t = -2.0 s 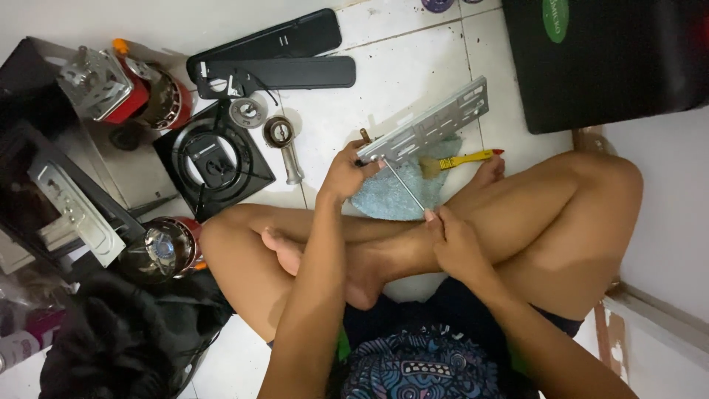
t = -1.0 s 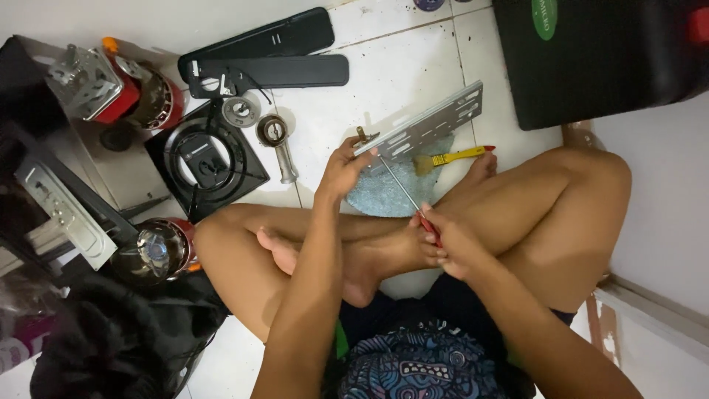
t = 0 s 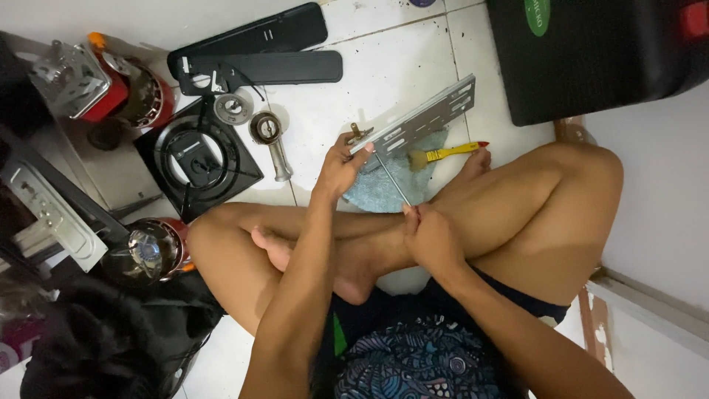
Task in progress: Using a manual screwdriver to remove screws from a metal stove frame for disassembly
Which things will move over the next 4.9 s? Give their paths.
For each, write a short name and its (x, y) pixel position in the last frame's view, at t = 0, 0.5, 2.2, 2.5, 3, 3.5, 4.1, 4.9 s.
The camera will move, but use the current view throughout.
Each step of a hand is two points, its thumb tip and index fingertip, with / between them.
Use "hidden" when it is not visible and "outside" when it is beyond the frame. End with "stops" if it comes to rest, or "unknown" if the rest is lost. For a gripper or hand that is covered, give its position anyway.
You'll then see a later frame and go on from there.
right hand: (408, 206)/(415, 221) (402, 206)/(423, 217) (411, 200)/(404, 209) (404, 202)/(412, 208) (414, 201)/(415, 186) (419, 192)/(416, 195) (418, 193)/(405, 203) (410, 197)/(410, 212)

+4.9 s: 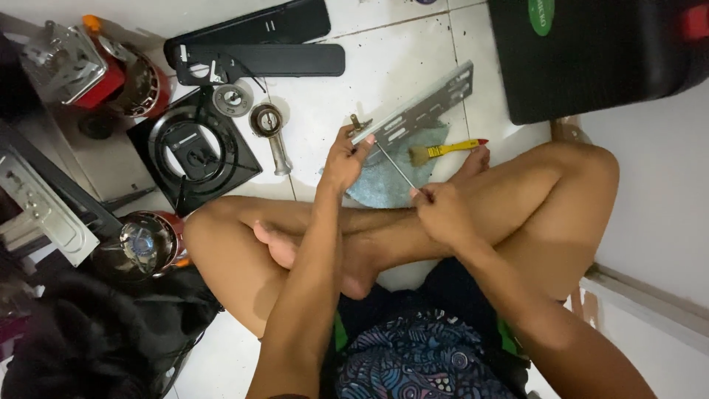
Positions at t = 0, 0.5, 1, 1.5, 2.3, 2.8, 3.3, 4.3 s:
right hand: (415, 195)/(414, 209) (418, 198)/(427, 191) (414, 195)/(418, 187) (423, 177)/(413, 189) (419, 191)/(404, 204) (406, 196)/(416, 201) (422, 192)/(428, 180) (410, 197)/(418, 202)

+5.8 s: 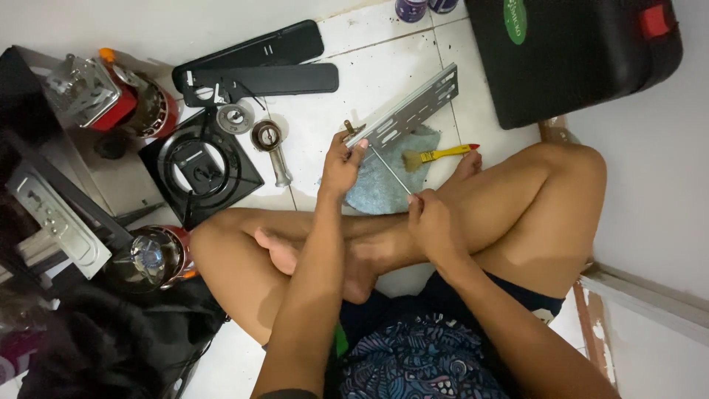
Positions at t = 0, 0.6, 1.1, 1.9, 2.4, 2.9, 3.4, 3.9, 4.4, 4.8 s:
slotted silver metal stove frame: (405, 110) (408, 109) (406, 110) (406, 109) (407, 110) (403, 110) (395, 104) (393, 103) (397, 107) (401, 111)
red-handled screwdriver: (404, 188) (408, 187) (409, 190) (404, 188) (413, 186) (417, 187) (416, 202) (403, 207) (418, 202) (422, 190)
left hand: (365, 143)/(358, 137) (369, 141)/(362, 136) (369, 143)/(362, 137) (369, 142)/(361, 136) (365, 140)/(358, 135) (361, 139)/(360, 134) (352, 128)/(354, 130) (349, 128)/(352, 130) (356, 133)/(354, 134) (357, 140)/(351, 131)
right hand: (411, 200)/(417, 205) (418, 197)/(419, 208) (413, 205)/(422, 198) (410, 202)/(414, 200) (419, 197)/(420, 197) (433, 196)/(419, 200) (435, 207)/(422, 218) (412, 219)/(414, 216) (421, 218)/(428, 207) (429, 208)/(431, 199)

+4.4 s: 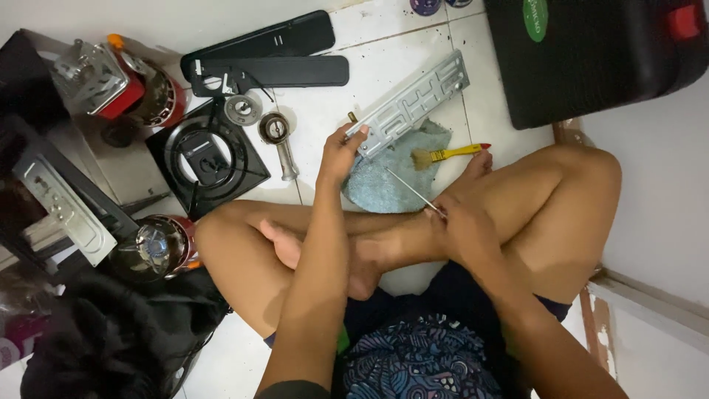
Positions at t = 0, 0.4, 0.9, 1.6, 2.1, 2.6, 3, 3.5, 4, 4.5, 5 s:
red-handled screwdriver: (427, 201) (431, 189) (424, 192) (435, 183) (428, 183) (431, 183) (430, 181) (444, 174) (445, 176) (408, 191) (404, 195)
left hand: (366, 130)/(364, 130) (367, 136)/(361, 127) (370, 151)/(375, 147) (338, 143)/(338, 136) (210, 180)/(209, 181) (212, 198)/(199, 193) (211, 193)/(198, 192) (316, 179)/(294, 139) (369, 168)/(358, 114) (371, 140)/(356, 122) (378, 132)/(366, 122)
right hand: (429, 217)/(437, 206) (438, 207)/(440, 198) (430, 206)/(435, 198) (437, 197)/(444, 188) (431, 200)/(436, 190) (436, 198)/(439, 189) (439, 198)/(441, 189) (447, 187)/(453, 180) (446, 190)/(452, 183) (414, 207)/(414, 202) (411, 204)/(406, 206)

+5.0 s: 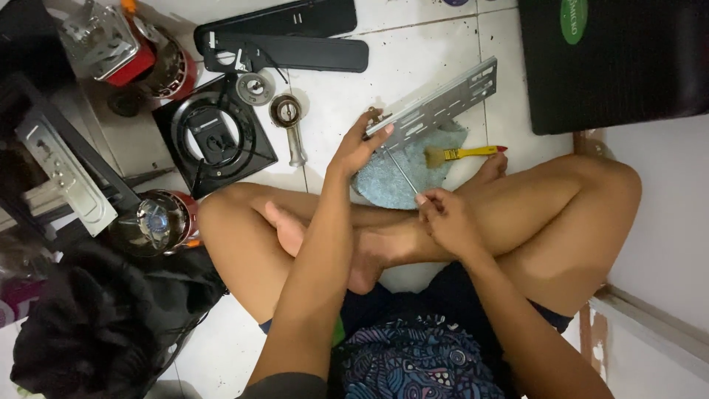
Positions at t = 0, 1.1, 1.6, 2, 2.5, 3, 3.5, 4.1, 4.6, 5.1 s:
red-handled screwdriver: (415, 191) (414, 196) (418, 199) (416, 200) (414, 198) (405, 193) (404, 189) (416, 203) stops
right hand: (421, 200)/(416, 202) (421, 202)/(414, 207) (424, 196)/(411, 210) (425, 196)/(411, 210) (430, 199)/(410, 209) (410, 203)/(409, 224) (412, 206)/(421, 214) (421, 204)/(410, 210) (425, 198)/(412, 222) (445, 209)/(415, 215)

